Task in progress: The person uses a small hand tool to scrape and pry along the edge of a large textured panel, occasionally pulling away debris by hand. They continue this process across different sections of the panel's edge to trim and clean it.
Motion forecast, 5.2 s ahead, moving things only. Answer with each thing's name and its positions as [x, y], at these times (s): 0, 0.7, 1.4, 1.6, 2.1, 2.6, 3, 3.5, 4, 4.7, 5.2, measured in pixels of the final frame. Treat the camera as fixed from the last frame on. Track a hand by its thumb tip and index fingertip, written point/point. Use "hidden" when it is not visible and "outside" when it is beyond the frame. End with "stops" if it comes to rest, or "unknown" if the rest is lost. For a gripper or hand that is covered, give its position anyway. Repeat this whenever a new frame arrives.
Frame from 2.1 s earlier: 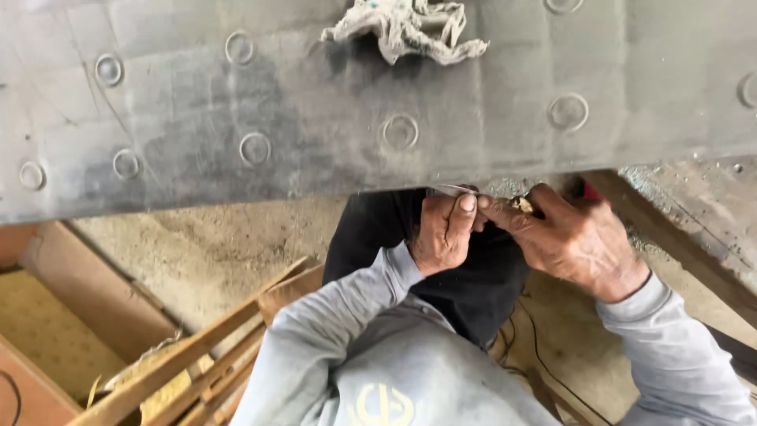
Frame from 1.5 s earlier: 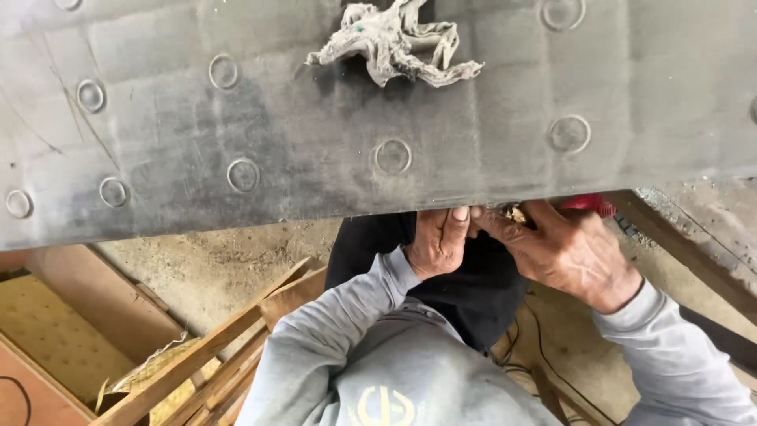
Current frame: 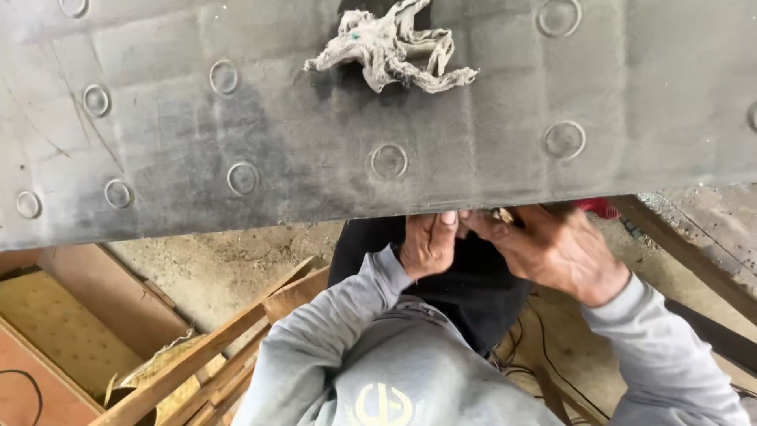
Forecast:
small metal scraping knife: [494, 214] [468, 329] [458, 306] [458, 304] [440, 264] [422, 246] [425, 249] [413, 264] [430, 240] [422, 232] [405, 252]
left hand: [449, 231]/[455, 218] [427, 249]/[427, 230] [478, 314]/[457, 307] [472, 312]/[450, 306] [458, 266]/[432, 271] [445, 267]/[422, 267] [445, 265]/[422, 261] [436, 266]/[416, 268] [446, 254]/[425, 260] [438, 251]/[418, 256] [422, 260]/[402, 264]
right hand: [501, 241]/[468, 222] [474, 335]/[456, 313] [444, 313]/[448, 301] [442, 310]/[450, 295] [428, 254]/[424, 263] [408, 245]/[408, 254] [422, 242]/[416, 254] [411, 248]/[410, 247] [412, 243]/[416, 252] [418, 235]/[410, 239] [395, 247]/[404, 245]

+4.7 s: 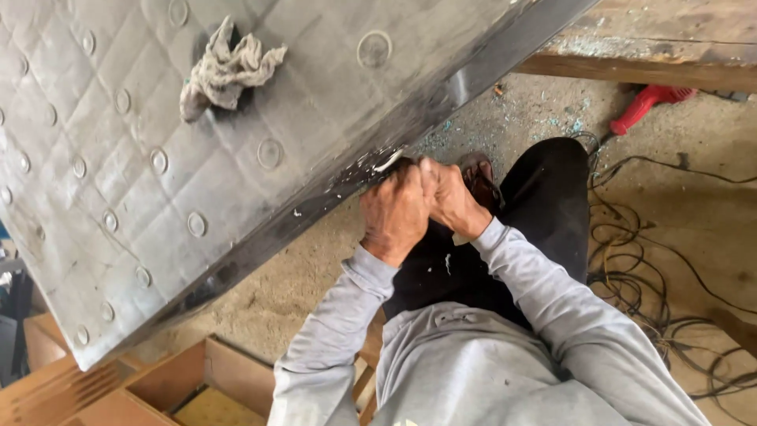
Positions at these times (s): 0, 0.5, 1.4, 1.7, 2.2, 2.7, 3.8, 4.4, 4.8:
small metal scraping knife: [416, 166] [407, 189] [407, 180] [411, 192] [410, 192] [417, 176] [412, 182] [412, 191] [415, 183]
left hand: [428, 171]/[419, 186] [412, 183]/[404, 198] [414, 187]/[403, 200] [410, 189]/[404, 205] [409, 190]/[403, 204] [423, 185]/[418, 202] [418, 186]/[411, 198] [409, 192]/[407, 204] [417, 194]/[414, 204]
right hand: [417, 171]/[419, 181] [402, 191]/[416, 188] [407, 184]/[414, 200] [403, 196]/[416, 201] [401, 201]/[413, 200] [413, 188]/[421, 197] [409, 187]/[413, 194] [400, 198]/[404, 196] [402, 201]/[414, 204]

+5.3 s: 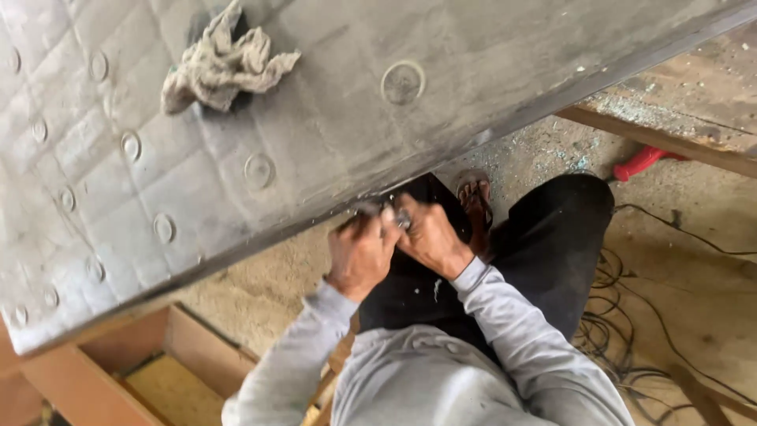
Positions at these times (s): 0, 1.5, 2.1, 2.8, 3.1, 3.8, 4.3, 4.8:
small metal scraping knife: [395, 217] [461, 187] [454, 199] [461, 200] [483, 220] [448, 203] [435, 205] [444, 200]
left hand: [400, 216]/[392, 222] [423, 199]/[454, 210] [431, 216]/[437, 207] [430, 220]/[441, 226] [463, 219]/[457, 229] [456, 207]/[441, 218] [441, 208]/[429, 220] [452, 205]/[437, 219]
right hand: [391, 214]/[405, 212] [508, 194]/[516, 171] [508, 189]/[513, 182] [513, 210]/[513, 190] [486, 220]/[495, 217] [443, 210]/[448, 210] [430, 214]/[442, 214] [441, 203]/[446, 219]

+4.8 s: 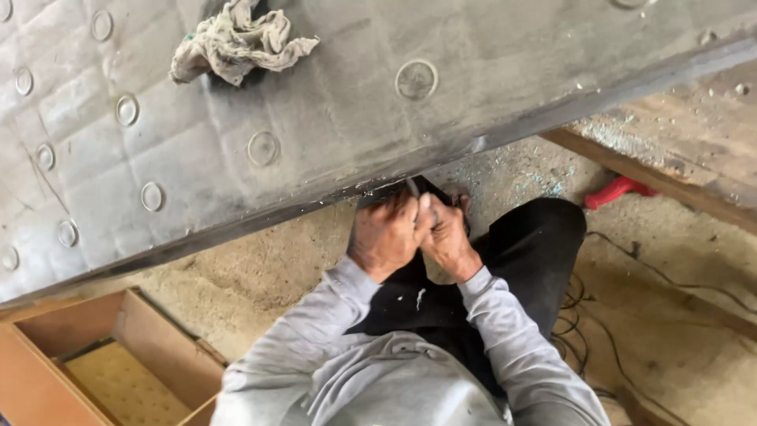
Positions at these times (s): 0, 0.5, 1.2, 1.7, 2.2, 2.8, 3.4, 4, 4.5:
small metal scraping knife: [420, 199] [400, 209] [418, 207] [420, 210] [404, 214] [403, 219] [403, 211] [392, 214] [406, 207]
left hand: [426, 204]/[411, 216] [403, 204]/[390, 215] [423, 213]/[408, 216] [412, 210]/[398, 221] [408, 213]/[394, 218] [400, 211]/[392, 209] [406, 203]/[388, 217] [391, 209]/[378, 223] [404, 210]/[386, 228]
right hand: [417, 202]/[420, 219] [392, 205]/[403, 211] [407, 215]/[416, 223] [396, 210]/[394, 209] [389, 221]/[396, 218] [387, 228]/[393, 224] [389, 209]/[404, 217] [383, 217]/[392, 209] [394, 210]/[404, 214]

